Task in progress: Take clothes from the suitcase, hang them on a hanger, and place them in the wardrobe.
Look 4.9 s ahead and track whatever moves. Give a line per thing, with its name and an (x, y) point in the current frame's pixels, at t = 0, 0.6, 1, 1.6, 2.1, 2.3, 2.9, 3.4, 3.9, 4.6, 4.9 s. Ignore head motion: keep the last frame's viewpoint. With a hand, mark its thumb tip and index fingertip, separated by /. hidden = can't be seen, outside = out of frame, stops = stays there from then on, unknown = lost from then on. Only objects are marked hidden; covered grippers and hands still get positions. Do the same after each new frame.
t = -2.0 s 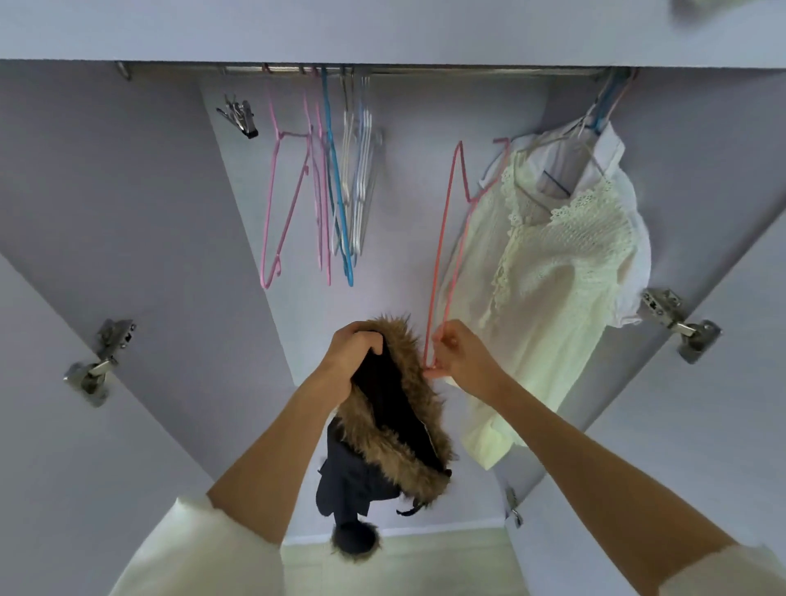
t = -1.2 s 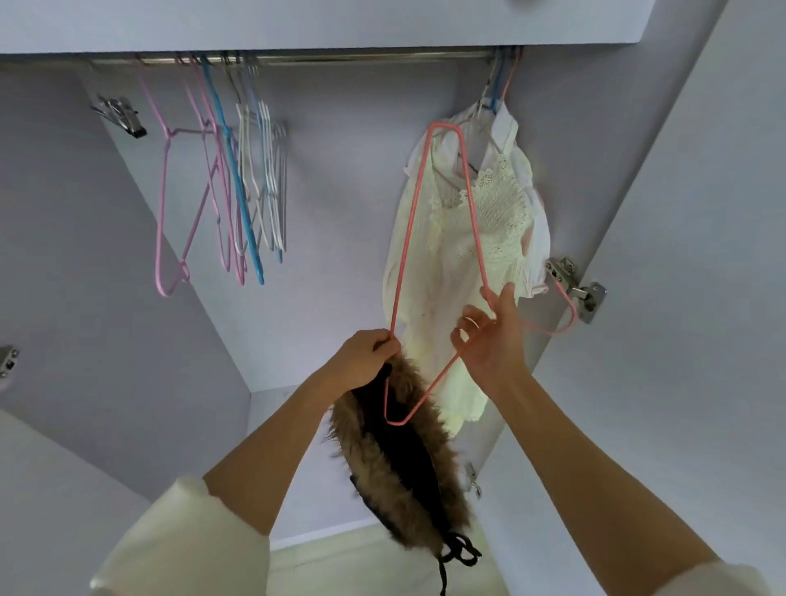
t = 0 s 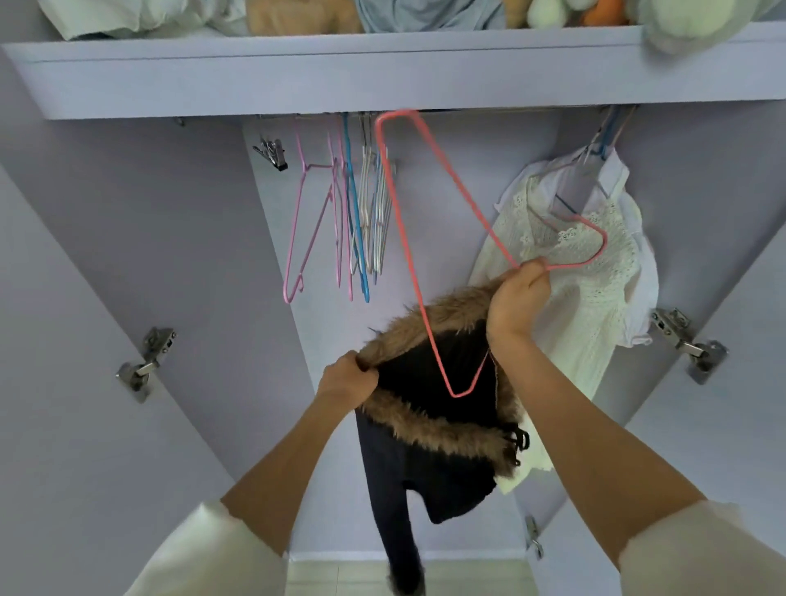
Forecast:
black cardigan with fur collar: (436, 424) (409, 391) (411, 401) (453, 422) (417, 435) (425, 437) (535, 396) (534, 308) (538, 299) (537, 314) (524, 330)
coral hanger: (464, 264) (481, 289) (464, 335) (468, 336) (442, 338) (436, 342) (501, 267) (557, 175) (568, 180) (571, 167) (568, 180)
left hand: (373, 368)/(365, 365) (401, 263)/(409, 274) (317, 283)/(330, 279) (387, 354)/(377, 344) (351, 333)/(358, 333) (369, 340)/(369, 336) (441, 263)/(435, 232) (481, 173)/(489, 94) (476, 167)/(486, 91) (463, 219)/(472, 145) (404, 326)/(397, 268)
right hand: (540, 261)/(513, 273) (560, 294)/(526, 303) (503, 309)/(495, 333) (482, 295)/(480, 307) (538, 382)/(527, 362) (532, 381)/(523, 375) (580, 315)/(580, 313) (618, 213)/(609, 222) (608, 218)/(605, 216) (574, 258)/(576, 238) (484, 331)/(479, 307)

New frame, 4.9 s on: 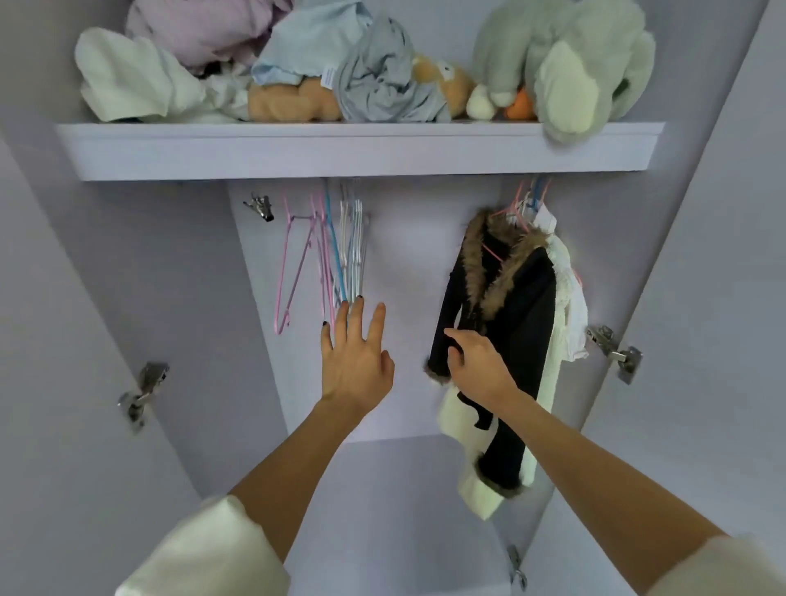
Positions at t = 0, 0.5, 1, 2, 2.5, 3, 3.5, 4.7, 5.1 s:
plain black long-sleeved top: hidden outside outside outside outside outside outside (380, 422) (409, 429)
left hand: (387, 344)/(379, 296) outside outside outside outside unknown
right hand: (453, 346)/(448, 328) outside outside outside outside unknown

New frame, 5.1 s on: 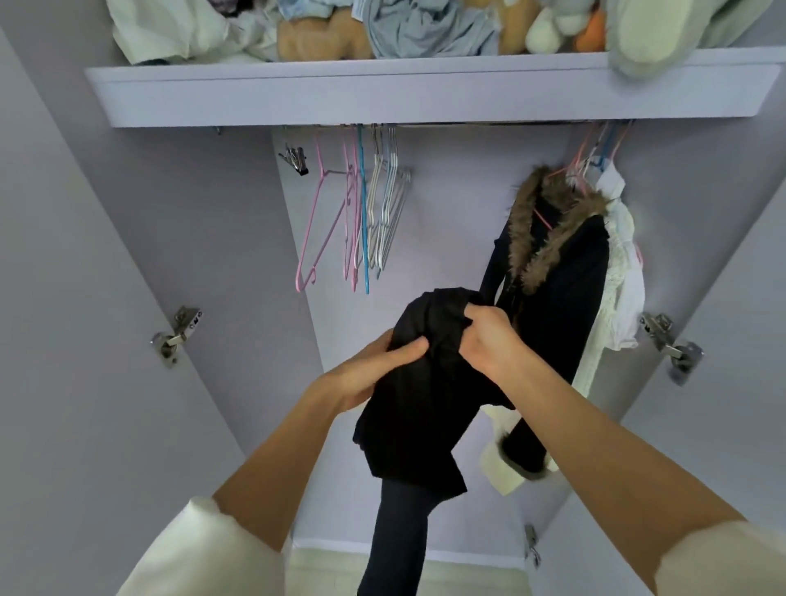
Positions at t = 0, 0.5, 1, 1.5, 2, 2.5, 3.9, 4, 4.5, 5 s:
plain black long-sleeved top: (420, 399) (420, 407) (430, 391) (446, 365) (402, 392) (337, 416) (346, 374) (338, 377) (333, 368) (343, 367)
white wire hanger: hidden hidden hidden hidden hidden hidden hidden hidden (386, 206) (417, 218)
left hand: (431, 339)/(428, 337) (391, 304)/(407, 328) (415, 322)/(423, 315) (389, 254)/(387, 272) (392, 258)/(403, 265) (372, 259)/(355, 274) (344, 298)/(342, 314) (335, 296)/(328, 311) (336, 301)/(330, 314) (349, 302)/(346, 311)
right hand: (450, 309)/(441, 305) (420, 367)/(418, 310) (462, 289)/(447, 293) (494, 268)/(481, 275) (437, 294)/(432, 296) (388, 345)/(368, 314) (392, 266)/(376, 263) (407, 260)/(395, 261) (385, 227)/(380, 236) (416, 239)/(409, 237)

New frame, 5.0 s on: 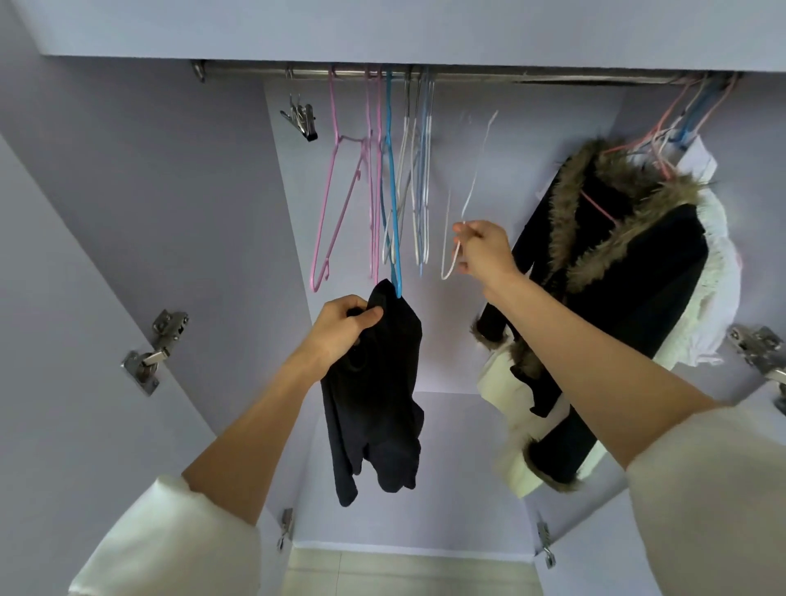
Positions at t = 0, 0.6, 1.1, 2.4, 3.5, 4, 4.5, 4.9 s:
plain black long-sleeved top: (375, 393) (395, 505) (431, 498) (439, 525) (426, 536) (417, 512) (458, 456) (462, 463)
white wire hanger: (464, 203) (566, 352) (642, 444) (581, 413) (455, 329) (450, 302) (523, 285) (524, 305)
left hand: (379, 309)/(377, 321) (422, 420)/(427, 405) (450, 403)/(453, 393) (444, 406)/(452, 398) (450, 344)/(466, 349) (408, 347)/(416, 328) (307, 358)/(303, 354) (420, 306)/(434, 309)
right hand: (463, 229)/(451, 226) (486, 466)/(493, 455) (524, 440)/(522, 466) (607, 410)/(593, 437) (510, 333)/(473, 355) (533, 308)/(479, 341) (615, 280)/(567, 316) (605, 303)/(562, 339)

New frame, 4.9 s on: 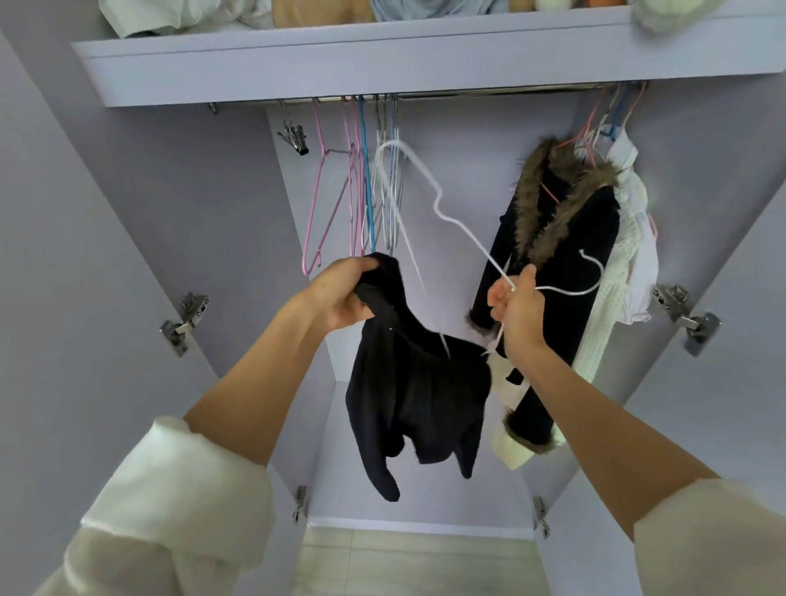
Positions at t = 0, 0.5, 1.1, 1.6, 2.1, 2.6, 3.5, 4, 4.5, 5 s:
plain black long-sleeved top: (411, 387) (375, 414) (426, 416) (428, 424) (425, 408) (441, 427) (420, 427) (406, 389) (414, 385) (424, 414)
white wire hanger: (464, 270) (421, 320) (439, 348) (453, 326) (474, 320) (461, 332) (442, 334) (415, 293) (411, 288) (420, 303)
left hand: (377, 270)/(386, 272) (328, 245)/(334, 252) (281, 297)/(294, 287) (335, 310)/(317, 290) (270, 278)/(276, 283) (382, 322)/(370, 346) (356, 323)/(356, 332) (332, 304)/(335, 310) (326, 301)/(331, 305) (333, 307)/(340, 311)
right hand: (527, 265)/(493, 294) (457, 342)/(457, 351) (447, 325)/(467, 349) (463, 306)/(472, 339) (490, 297)/(488, 330) (467, 299)/(485, 336) (493, 358)/(491, 372) (544, 284)/(524, 296) (523, 291)/(514, 291) (531, 317)/(520, 315)

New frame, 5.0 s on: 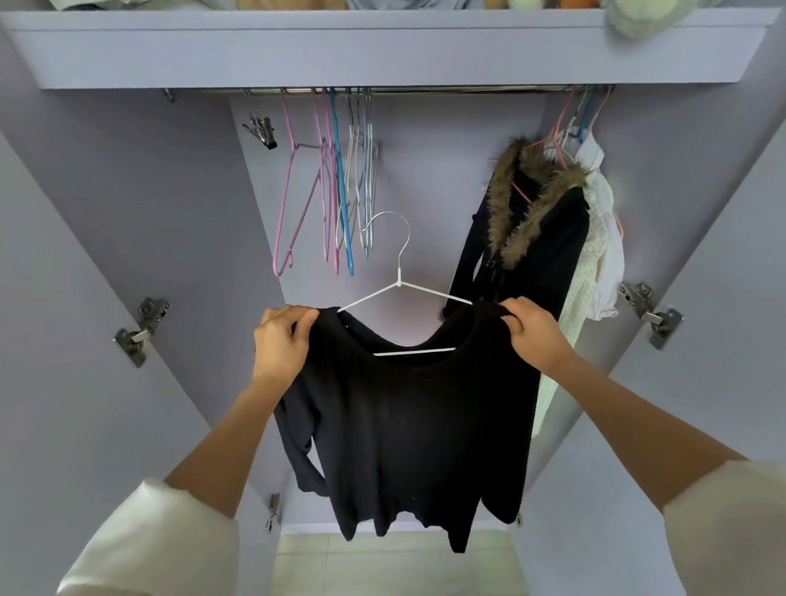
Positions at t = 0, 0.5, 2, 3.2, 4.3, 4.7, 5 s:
plain black long-sleeved top: (405, 418) (422, 446) (514, 279) (524, 314) hidden hidden hidden
white wire hanger: (400, 305) (413, 352) (537, 155) (542, 171) hidden hidden hidden
left hand: (307, 310)/(315, 314) (336, 325)/(349, 331) (453, 142)/(464, 68) (329, 439)/(315, 389) outside outside outside
right hand: (508, 316)/(497, 314) (517, 360)/(510, 359) (572, 188)/(572, 185) (420, 409)/(407, 389) outside outside outside

